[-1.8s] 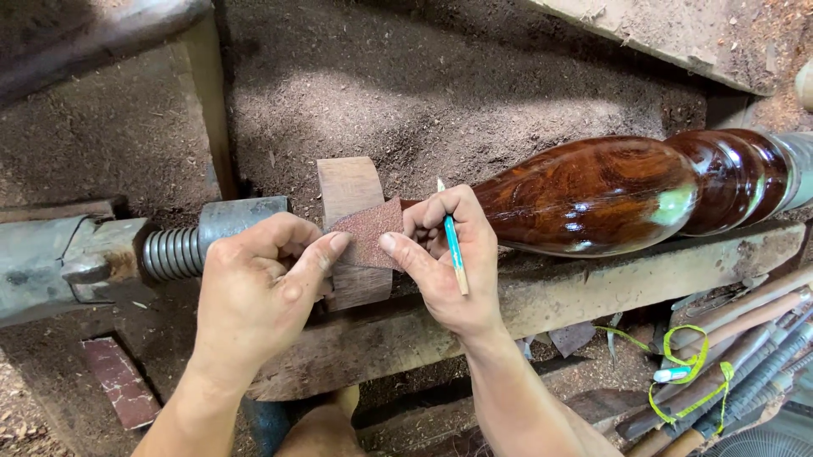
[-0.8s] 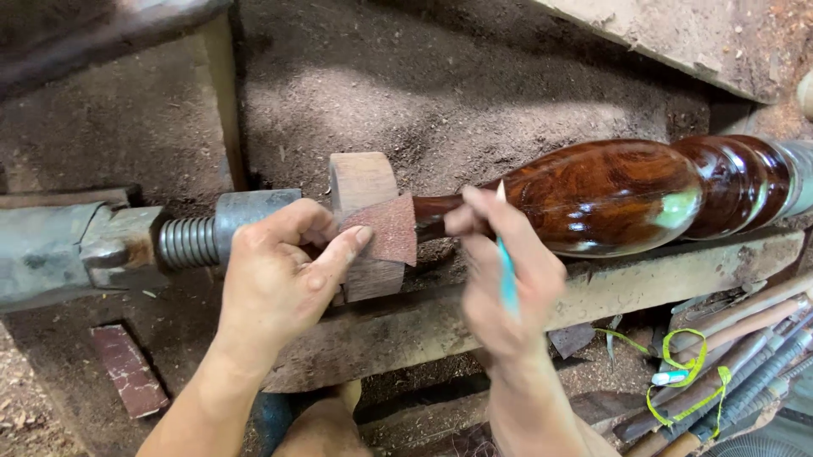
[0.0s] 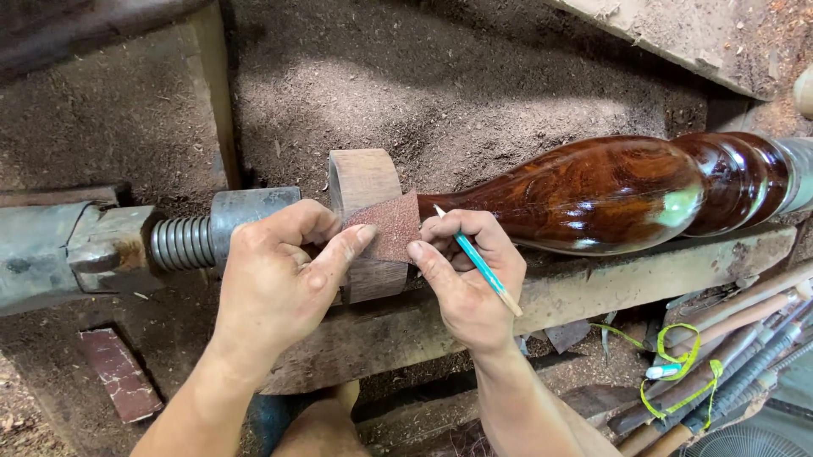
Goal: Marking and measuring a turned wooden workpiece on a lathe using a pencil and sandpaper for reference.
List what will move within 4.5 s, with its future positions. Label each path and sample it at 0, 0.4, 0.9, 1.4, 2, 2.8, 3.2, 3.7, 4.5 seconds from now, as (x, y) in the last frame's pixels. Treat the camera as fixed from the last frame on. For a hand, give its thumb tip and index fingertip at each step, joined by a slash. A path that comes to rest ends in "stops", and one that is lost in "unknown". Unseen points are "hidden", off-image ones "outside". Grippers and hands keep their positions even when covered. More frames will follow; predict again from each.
teal pencil: (479, 261) (469, 328) (424, 322) (413, 327) (398, 331) (349, 215) (328, 168) (420, 295) (426, 277)
petal-shaped sandpaper piece: (386, 226) (386, 228) (387, 229) (387, 230) (389, 228) (379, 234) (376, 268) (356, 276) (355, 275)
left hand: (364, 230)/(341, 243) (362, 231)/(341, 244) (363, 233)/(340, 244) (363, 234)/(339, 245) (361, 232)/(343, 245) (358, 239)/(338, 241) (358, 275)/(344, 269) (357, 288)/(347, 269) (358, 287)/(345, 268)
right hand: (416, 249)/(439, 230) (446, 283)/(457, 259) (385, 295)/(401, 287) (373, 298)/(384, 291) (365, 300)/(376, 294) (269, 133)/(290, 136) (304, 169)/(316, 180) (371, 289)/(386, 281) (370, 271)/(403, 276)

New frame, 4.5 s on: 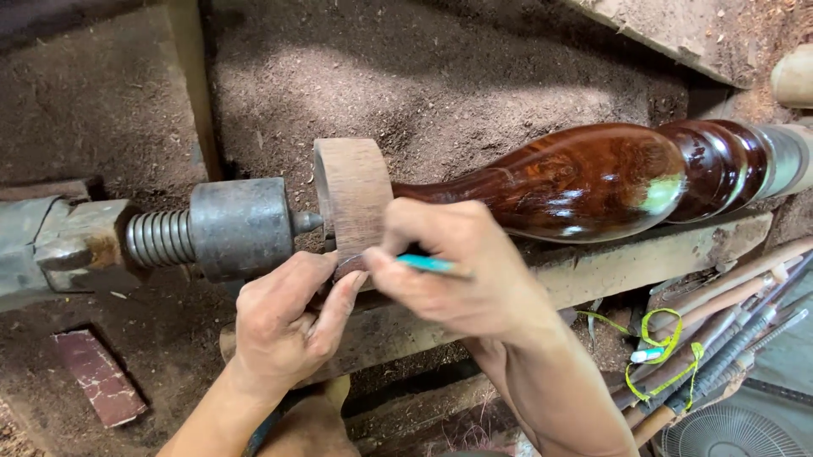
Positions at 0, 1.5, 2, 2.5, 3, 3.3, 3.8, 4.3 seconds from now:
teal pencil: (426, 264) (477, 205) (474, 200) (533, 242) (449, 265) (515, 224) (529, 194) (306, 158)
petal-shaped sandpaper piece: (352, 264) (361, 213) (361, 210) (358, 211) (359, 211) (359, 215) (358, 214) (347, 234)
glossy turned wooden workpiece: (559, 187) (585, 181) (580, 179) (580, 179) (580, 179) (580, 179) (580, 179) (562, 186)
left hand: (355, 276)/(342, 257) (343, 228)/(333, 232) (342, 221)/(328, 230) (341, 221)/(329, 229) (346, 224)/(330, 228) (344, 226)/(331, 229) (341, 226)/(328, 228) (332, 239)/(320, 242)
right hand: (369, 258)/(402, 263) (399, 212)/(425, 186) (398, 200)/(420, 183) (475, 200)/(475, 198) (400, 257)/(412, 253) (458, 206)/(470, 220) (443, 169)/(449, 181) (258, 150)/(283, 168)

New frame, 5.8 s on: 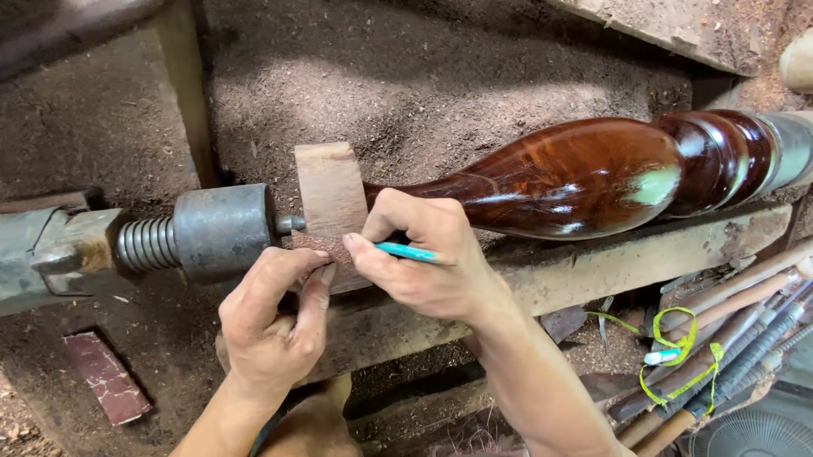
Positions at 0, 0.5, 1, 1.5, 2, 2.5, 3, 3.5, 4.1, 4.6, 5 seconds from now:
teal pencil: (406, 251) (496, 257) (576, 200) (466, 250) (457, 235) (458, 235) (456, 237) (457, 239) (457, 241) (460, 254) (403, 327)
petal-shaped sandpaper piece: (325, 249) (340, 264) (430, 183) (374, 227) (363, 233) (361, 227) (357, 226) (359, 227) stops
glossy turned wooden workpiece: (553, 183) (560, 187) (616, 191) (554, 198) (547, 194) (549, 185) stops
left hand: (328, 271)/(318, 255) (320, 278)/(306, 244) (356, 257)/(284, 233) (386, 269)/(323, 274) (321, 247)/(314, 238) (321, 239)/(316, 238) (324, 241)/(315, 240) (326, 240)/(316, 240) (325, 242)/(316, 242) stops
right hand: (357, 240)/(381, 248) (449, 236)/(437, 215) (455, 204)/(504, 166) (397, 249)/(435, 222) (386, 244)/(416, 210) (386, 240)/(417, 208) (383, 238)/(416, 210) (385, 241)/(415, 211) (387, 243)/(417, 214) (402, 237)/(417, 216) (371, 308)/(382, 296)

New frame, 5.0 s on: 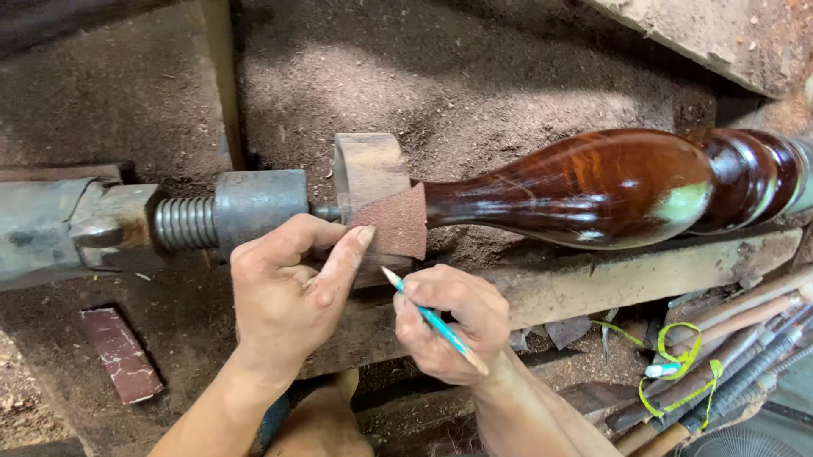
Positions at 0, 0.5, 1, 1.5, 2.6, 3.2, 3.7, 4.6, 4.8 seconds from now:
teal pencil: (436, 321) (432, 313) (409, 317) (406, 324) (367, 182) (437, 259) (435, 254) (432, 248) (435, 241)
petal-shaped sandpaper piece: (393, 222) (389, 222) (391, 222) (392, 226) (383, 258) (371, 266) (368, 264) (363, 258) (367, 257)
left hand: (359, 227)/(347, 235) (361, 230)/(348, 235) (358, 228)/(349, 236) (356, 228)/(351, 241) (358, 259)/(354, 243) (358, 270)/(350, 248) stops
right hand: (402, 299)/(416, 289) (399, 285)/(415, 280) (374, 281)/(386, 275) (370, 288)/(381, 282) (319, 164)/(331, 156) (395, 256)/(407, 251) (388, 254)/(407, 252) (381, 248)/(401, 257) (383, 246)/(410, 249)

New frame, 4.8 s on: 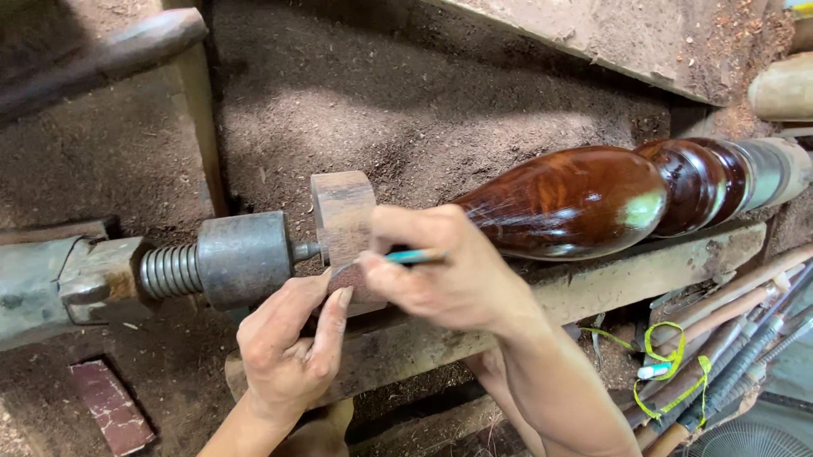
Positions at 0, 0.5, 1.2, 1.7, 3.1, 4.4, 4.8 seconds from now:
teal pencil: (409, 256) (464, 221) (420, 130) (320, 176) (451, 230) (458, 315) (419, 322)
petal-shaped sandpaper piece: (349, 277) (358, 282) (298, 214) (343, 258) (353, 250) stops
glossy turned wooden workpiece: (546, 206) (546, 206) (546, 206) (563, 199) (553, 199) stops
left hand: (343, 291)/(337, 270) (324, 296)/(320, 276) (276, 236)/(280, 231) (327, 269)/(325, 269) (337, 259)/(329, 272) stops
right hand: (361, 265)/(387, 265) (382, 233)/(387, 228) (346, 159)/(365, 133) (302, 181)/(309, 174) (392, 240)/(427, 221) (451, 295)/(438, 272) (387, 304)/(402, 297)

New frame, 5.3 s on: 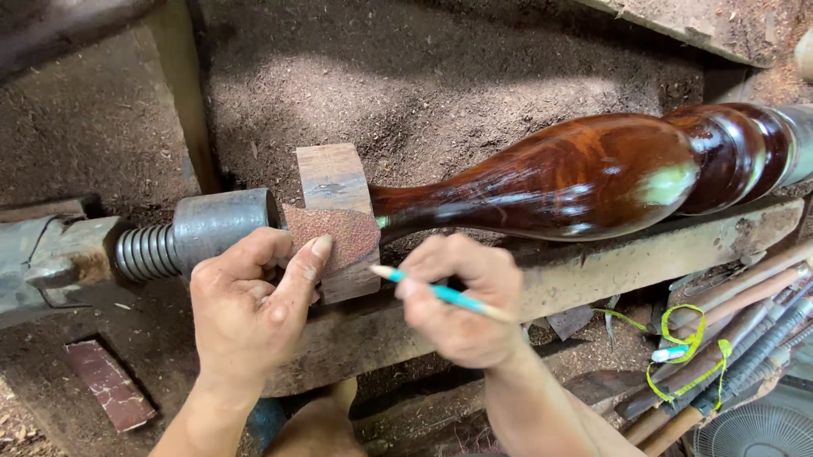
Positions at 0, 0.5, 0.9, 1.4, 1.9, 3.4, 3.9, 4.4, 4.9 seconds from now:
teal pencil: (445, 293) (464, 285) (417, 306) (464, 251) (462, 259) (295, 163) (451, 261) (376, 266) (387, 266)
petal-shaped sandpaper piece: (335, 236) (343, 236) (342, 237) (341, 236) (340, 236) (332, 272) (335, 271) (315, 271) (320, 269)
glossy turned wooden workpiece: (565, 179) (565, 179) (565, 179) (565, 179) (565, 179) (560, 188) (558, 198) (545, 201) (545, 201)
left hand: (321, 243)/(311, 257) (323, 242)/(309, 264) (326, 243)/(305, 271) (322, 246)/(315, 260) (323, 247)/(312, 260) (314, 277)/(307, 277) (321, 280)/(307, 268) (325, 283)/(311, 269) (326, 280)/(313, 285)
right hand: (420, 279)/(424, 276) (430, 267)/(443, 274) (384, 292)/(398, 284) (429, 246)/(439, 248) (418, 263)/(429, 267) (263, 151)/(263, 155) (403, 259)/(408, 249) (336, 266)/(342, 266) (349, 258)/(360, 264)

